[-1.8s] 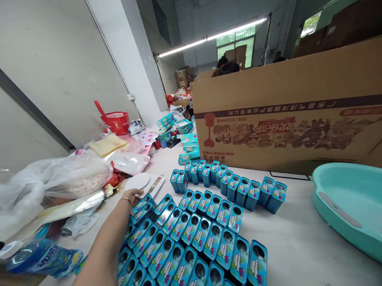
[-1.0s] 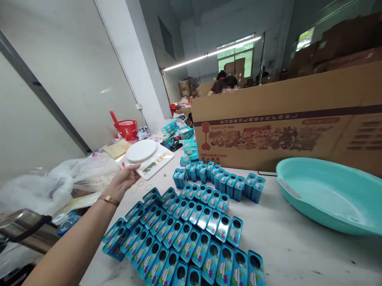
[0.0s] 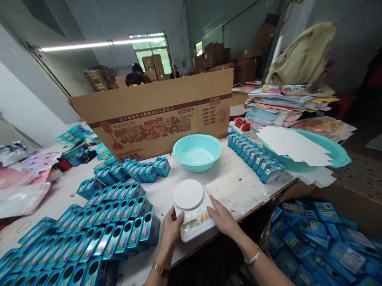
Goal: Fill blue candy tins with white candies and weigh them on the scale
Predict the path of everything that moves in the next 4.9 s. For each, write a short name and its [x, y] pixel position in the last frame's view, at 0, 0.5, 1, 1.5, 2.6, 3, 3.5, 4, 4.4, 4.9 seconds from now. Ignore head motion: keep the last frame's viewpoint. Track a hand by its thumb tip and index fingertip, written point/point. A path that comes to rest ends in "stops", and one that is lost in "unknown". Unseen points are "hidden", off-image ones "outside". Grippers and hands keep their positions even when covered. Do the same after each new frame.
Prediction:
white digital kitchen scale: [193, 208] [191, 202] [188, 198] stops
blue candy tin: [150, 229] [150, 229] [150, 229] [150, 229] [150, 229] [150, 229] [150, 229] [150, 229] [150, 229] [158, 227]
left hand: [186, 210]/[184, 204] [187, 219]/[171, 207] [191, 229]/[173, 210] [193, 229]/[172, 211] [193, 226]/[172, 210] [198, 256]/[203, 247] [224, 205]/[219, 193] [214, 218]/[215, 201] [154, 237]/[128, 226] [147, 239]/[154, 222]
right hand: [208, 207]/[207, 194] [209, 208]/[206, 194] [213, 218]/[207, 202] [202, 227]/[196, 211] [213, 220]/[207, 209] [245, 208]/[244, 218] [239, 224]/[227, 203] unknown

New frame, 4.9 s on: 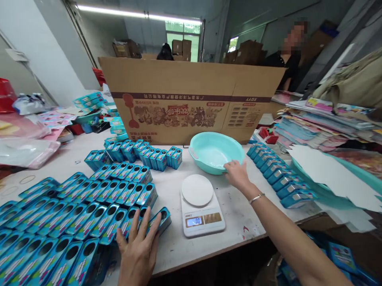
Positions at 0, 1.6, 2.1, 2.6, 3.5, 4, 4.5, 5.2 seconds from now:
turquoise plastic basin: [216, 153] [188, 137] [225, 156] [237, 162] [224, 159] [209, 152] stops
handful of white candies: hidden [191, 149] [222, 171] [235, 180] hidden hidden hidden [250, 187]
left hand: [150, 232]/[160, 215] [174, 152]/[169, 152] [208, 165]/[204, 165] [216, 173]/[212, 171] [208, 168]/[207, 168] [196, 156]/[195, 159] [195, 153]/[193, 156] [159, 226]/[164, 201]

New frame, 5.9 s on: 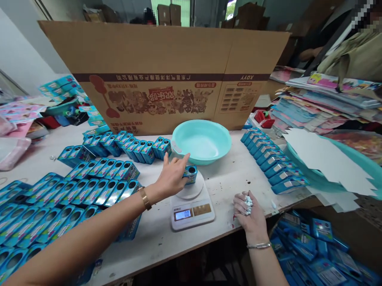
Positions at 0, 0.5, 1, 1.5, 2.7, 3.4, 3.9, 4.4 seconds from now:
handful of white candies: [248, 204] [243, 200] [234, 182] [203, 154] [197, 155] [200, 153] [229, 163] [231, 181]
left hand: [186, 177]/[190, 154] [142, 226]/[111, 205] [171, 204]/[156, 182] [195, 172]/[194, 165] [196, 172]/[195, 166] [195, 174]/[194, 165] [178, 186]/[168, 170] [176, 181]/[178, 171]
right hand: [243, 193]/[248, 196] [240, 190]/[244, 193] [231, 171]/[235, 176] [207, 138]/[204, 146] [199, 141]/[198, 150] [200, 141]/[199, 150] [228, 151]/[230, 160] [231, 170]/[232, 176]

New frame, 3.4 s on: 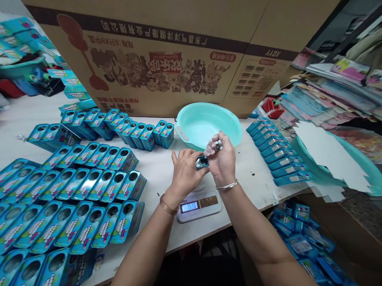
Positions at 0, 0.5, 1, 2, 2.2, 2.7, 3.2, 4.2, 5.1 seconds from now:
handful of white candies: [217, 145] [249, 158] [244, 176] [228, 186] [231, 189] [222, 190] [243, 195] [230, 198] [234, 186]
blue candy tin: [201, 163] [197, 166] [197, 166] [197, 166] [197, 166] [197, 166] [197, 166] [197, 166] [208, 169]
left hand: [206, 166]/[204, 157] [188, 181]/[178, 162] [188, 176]/[190, 165] [230, 185]/[231, 176] [200, 168]/[203, 160] [218, 184]/[225, 179] [186, 159]/[190, 154] [206, 182]/[205, 171] [206, 174]/[204, 164]
right hand: [219, 130]/[217, 141] [249, 144]/[250, 155] [245, 164]/[245, 170] [226, 179]/[229, 179] [232, 180]/[236, 182] [223, 180]/[226, 181] [243, 184]/[248, 186] [230, 187]/[235, 188] [238, 177]/[240, 180]

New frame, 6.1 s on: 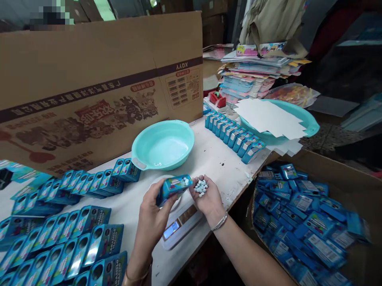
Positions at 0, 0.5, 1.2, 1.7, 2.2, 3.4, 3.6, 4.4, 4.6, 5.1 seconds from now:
handful of white candies: [201, 188] [216, 183] [224, 188] [230, 190] [256, 195] [214, 215] [217, 214] [224, 194] [221, 193] [219, 190]
blue candy tin: [175, 187] [158, 191] [158, 191] [172, 184] [214, 139] [208, 144] stops
blue candy tin: [107, 272] [107, 272] [107, 272] [107, 272] [107, 272] [113, 283] [114, 282] [158, 192] stops
left hand: [174, 194]/[169, 180] [158, 202]/[118, 194] [162, 195]/[126, 178] [170, 189]/[172, 178] [212, 144]/[210, 138] outside/[117, 274] outside/[107, 265] [139, 215]/[103, 203] [142, 215]/[112, 203] [157, 206]/[128, 192]
right hand: [202, 177]/[203, 178] [214, 175]/[216, 175] [221, 179]/[225, 178] [228, 179]/[231, 180] [253, 184]/[255, 186] [208, 204]/[212, 203] [212, 201]/[216, 201] [222, 185]/[225, 185] [218, 184]/[221, 183] [216, 181]/[220, 181]

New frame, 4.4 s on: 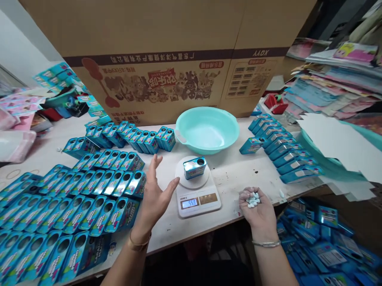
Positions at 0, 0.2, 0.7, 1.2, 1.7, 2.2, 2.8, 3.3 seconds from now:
handful of white candies: [253, 199] [250, 196] [249, 193] [236, 168] [221, 153] [260, 176] [298, 212] [256, 200]
blue candy tin: [195, 168] [195, 168] [195, 168] [196, 166] [201, 165] [205, 164] [264, 144] [255, 152]
left hand: [178, 177]/[155, 154] [178, 178]/[159, 158] [189, 178]/[170, 155] [201, 172]/[195, 158] [209, 157]/[211, 158] [203, 165]/[210, 151] [264, 149]/[273, 137] [131, 214]/[117, 192]
right hand: [253, 190]/[257, 191] [250, 187]/[254, 188] [250, 183]/[253, 185] [236, 155]/[239, 161] [225, 140]/[226, 142] [262, 165]/[266, 169] [299, 202]/[304, 205] [256, 194]/[264, 191]

